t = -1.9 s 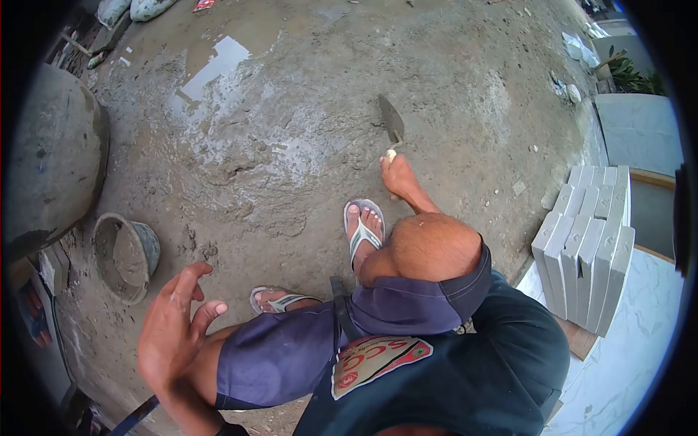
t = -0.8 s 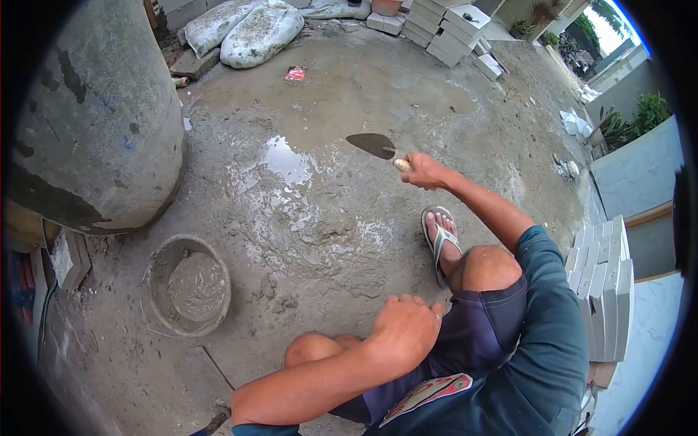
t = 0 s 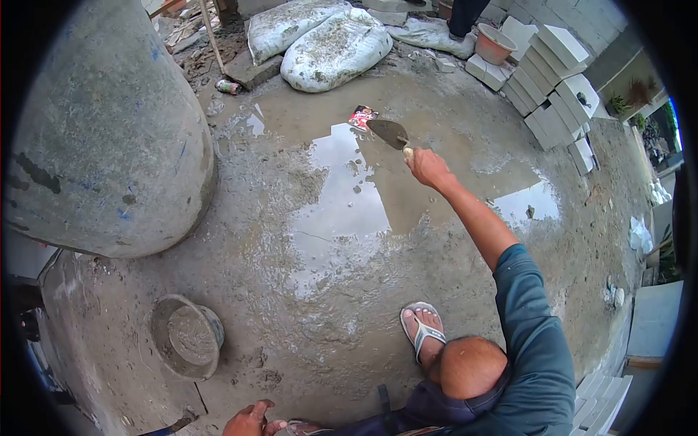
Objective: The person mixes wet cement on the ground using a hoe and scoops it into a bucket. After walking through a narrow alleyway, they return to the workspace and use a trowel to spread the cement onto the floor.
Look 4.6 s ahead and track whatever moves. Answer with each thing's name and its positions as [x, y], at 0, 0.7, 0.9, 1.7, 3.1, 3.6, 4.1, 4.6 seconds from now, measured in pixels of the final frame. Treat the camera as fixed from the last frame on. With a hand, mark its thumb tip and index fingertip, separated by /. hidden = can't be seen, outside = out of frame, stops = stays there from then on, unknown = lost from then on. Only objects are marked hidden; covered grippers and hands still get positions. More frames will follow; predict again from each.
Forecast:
pointed trowel with wooden handle: [392, 135] [375, 124] [328, 168] [264, 202] [298, 317] [298, 291] [243, 373] [278, 366]
left hand: [280, 423]/[269, 404] [299, 422]/[277, 411] [305, 427]/[279, 415] outside outside outside outside outside
right hand: [407, 154]/[416, 155] [386, 142]/[394, 143] [345, 193]/[354, 187] [300, 213]/[297, 203] [335, 312]/[334, 298] [334, 299]/[340, 287] [262, 349]/[249, 342] [302, 355]/[289, 344]

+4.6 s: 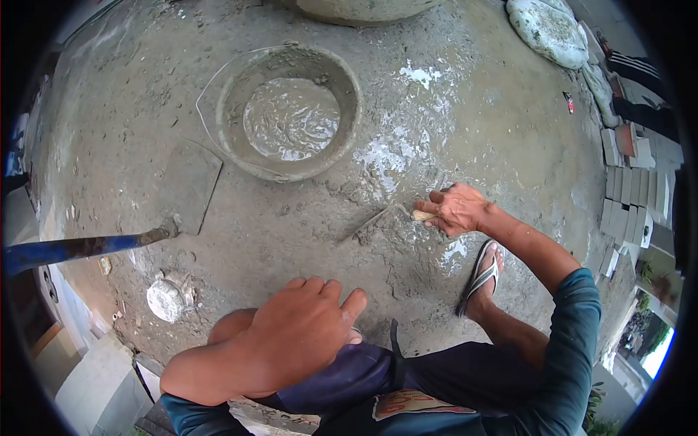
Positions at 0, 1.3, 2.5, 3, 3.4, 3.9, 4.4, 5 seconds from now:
pointed trowel with wooden handle: [382, 217] [372, 242] [450, 250] [320, 137] [500, 299] [423, 250] [387, 155] [507, 253]
left hand: [353, 336]/[352, 303] [394, 428]/[408, 416] [383, 416]/[398, 403] [374, 410]/[383, 398] [375, 432]/[395, 410] [382, 413]/[400, 390] [364, 401]/[373, 382] [357, 412]/[371, 387]
right hand: [429, 221]/[417, 201] [380, 270]/[366, 279] [447, 274]/[437, 280] [355, 195]/[377, 181] [484, 308]/[475, 313] [409, 265]/[396, 280] [377, 224]/[390, 219] [498, 260]/[487, 274]

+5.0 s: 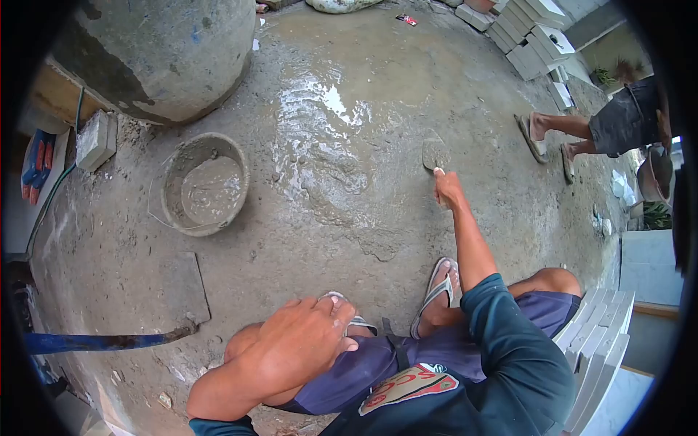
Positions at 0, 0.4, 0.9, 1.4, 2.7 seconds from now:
pointed trowel with wooden handle: [435, 156] [361, 164] [224, 172] [400, 137] [247, 147]
left hand: [352, 341]/[346, 310] [354, 328]/[344, 303] [363, 333]/[351, 307] [354, 342]/[341, 316] [366, 337]/[352, 311]
right hand: [434, 167]/[437, 184] [367, 184]/[372, 203] [262, 195]/[274, 180] [403, 150]/[408, 169] [279, 175]/[295, 169]

